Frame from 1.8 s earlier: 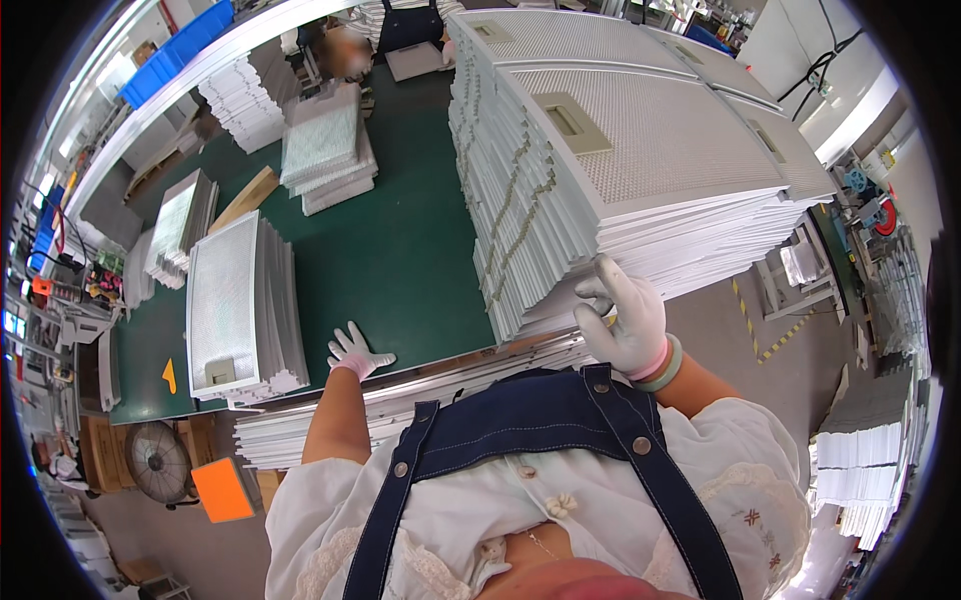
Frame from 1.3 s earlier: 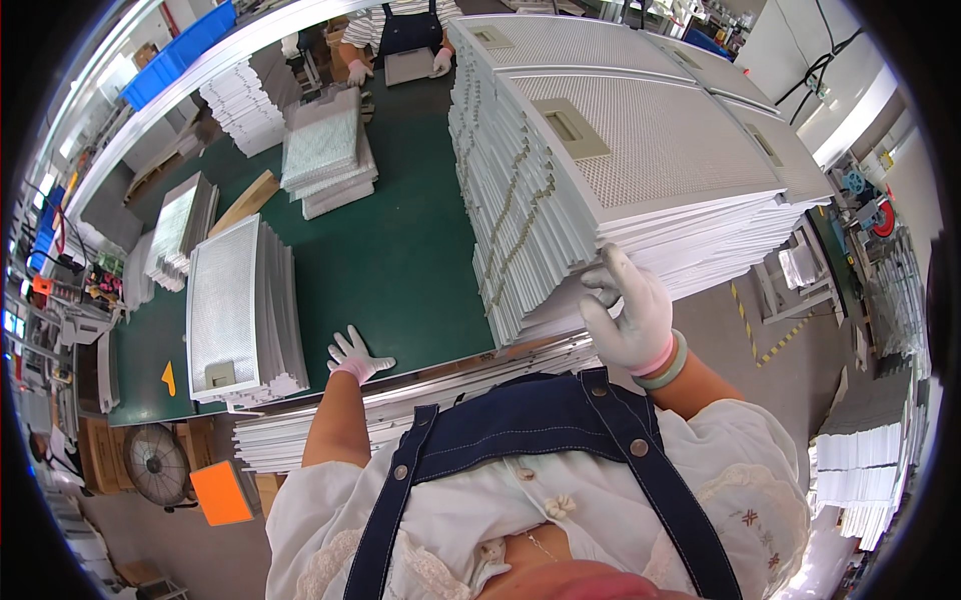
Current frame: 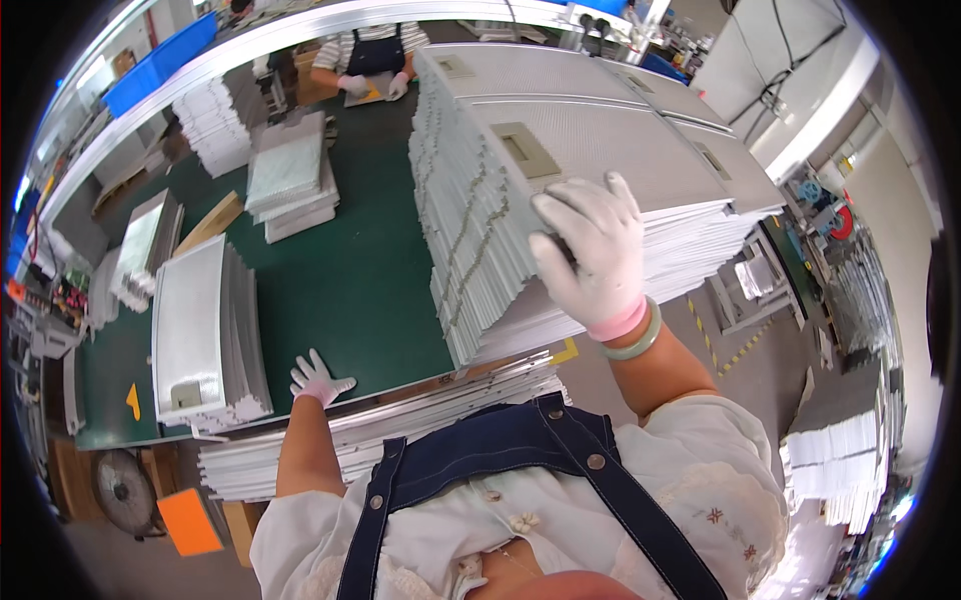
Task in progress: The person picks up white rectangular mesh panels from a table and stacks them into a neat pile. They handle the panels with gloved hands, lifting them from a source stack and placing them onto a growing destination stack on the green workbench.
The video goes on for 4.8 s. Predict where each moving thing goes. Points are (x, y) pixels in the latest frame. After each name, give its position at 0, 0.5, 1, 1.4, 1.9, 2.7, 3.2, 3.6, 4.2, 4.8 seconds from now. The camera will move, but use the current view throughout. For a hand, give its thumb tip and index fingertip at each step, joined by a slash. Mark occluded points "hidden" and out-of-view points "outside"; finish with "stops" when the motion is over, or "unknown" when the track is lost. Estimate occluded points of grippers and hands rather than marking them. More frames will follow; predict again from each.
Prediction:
bundle of white mesh panels: (195, 327) (195, 327) (195, 327) (195, 327) (195, 327) (227, 362) (287, 314) (336, 305) (334, 310) (333, 323)
left hand: (355, 385)/(310, 350) (329, 443)/(309, 437) (333, 512)/(322, 510) (319, 538)/(315, 539) (160, 425)/(160, 427) (187, 417)/(213, 412) (271, 425)/(224, 361) (261, 339)/(276, 319) (224, 362)/(258, 311) unknown
right hand: (543, 234)/(546, 206) (445, 396)/(412, 380) (370, 443)/(359, 420) (352, 435)/(350, 413) (234, 343)/(257, 314) (260, 351)/(259, 353) (351, 387)/(327, 335) (376, 357)/(373, 326) (381, 342)/(377, 319) (371, 354)/(364, 331)

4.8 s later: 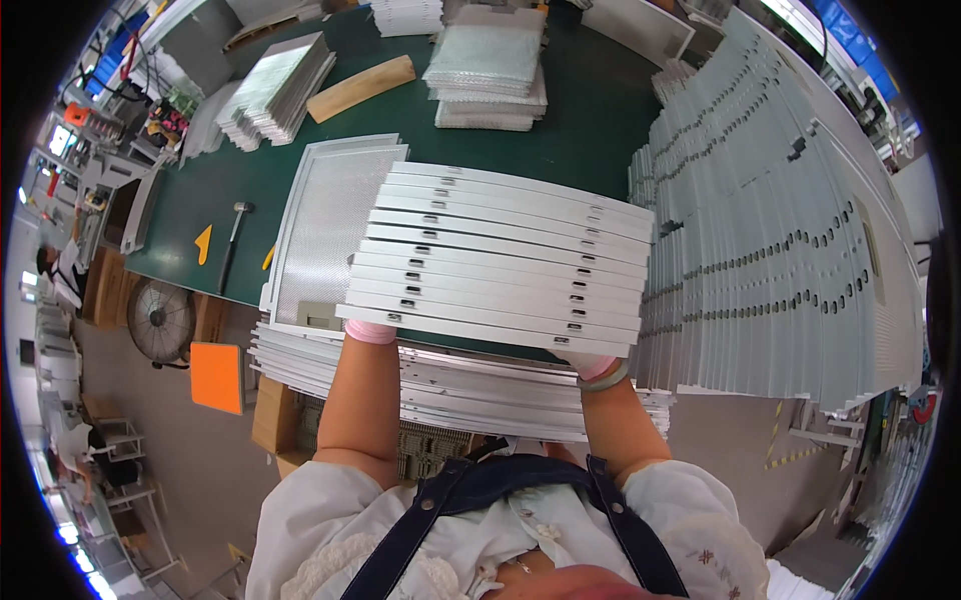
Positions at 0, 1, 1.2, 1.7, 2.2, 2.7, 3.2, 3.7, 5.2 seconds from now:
bundle of white mesh panels: (503, 258) (505, 242) (524, 216) (528, 218) (522, 206) (529, 170) (546, 177) (543, 178) (531, 173)
bundle of white mesh panels: (323, 228) (323, 228) (323, 228) (323, 228) (323, 228) (323, 228) (323, 228) (323, 228) (351, 257)
right hand: (536, 317)/(543, 288) (541, 334)/(547, 286) (542, 300)/(583, 245) (570, 223)/(551, 218) (562, 225)/(547, 223) (537, 188)/(525, 205) (546, 197)/(537, 206) (535, 193)/(523, 215) (397, 250)/(390, 260)

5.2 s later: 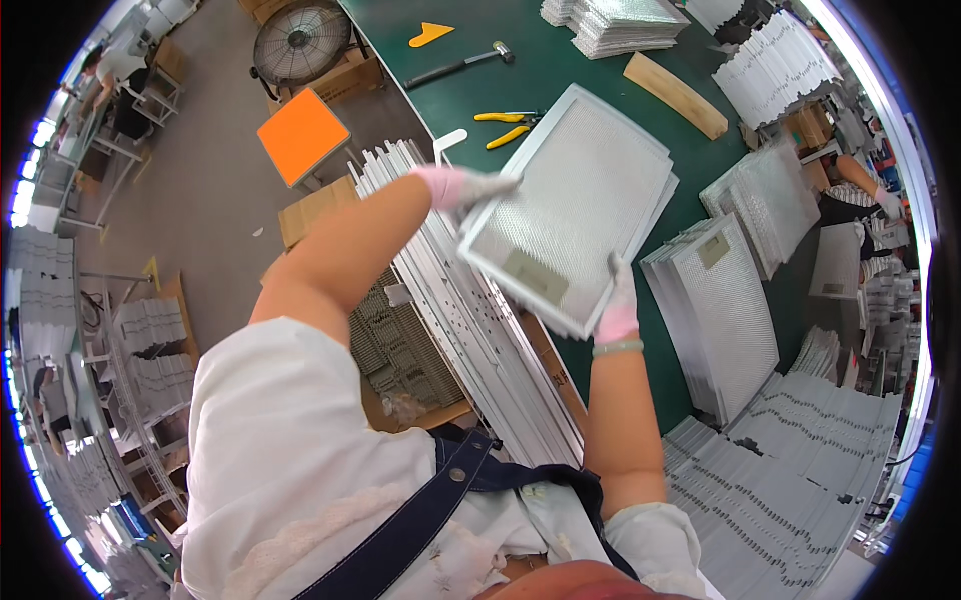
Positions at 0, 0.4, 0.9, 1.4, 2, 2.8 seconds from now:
bundle of white mesh panels: (568, 207) (555, 251) (692, 287) (676, 290) (664, 281) (605, 268)
left hand: (517, 174)/(506, 200) (501, 261)/(495, 220) (582, 288)/(621, 239) (584, 190)/(629, 161) (551, 182)/(625, 172) (513, 187)/(537, 180)
right hand: (615, 254)/(590, 246) (605, 310)/(583, 295) (624, 378)/(654, 337) (643, 409)/(679, 371) (648, 374)/(674, 349) (649, 359)/(698, 345)

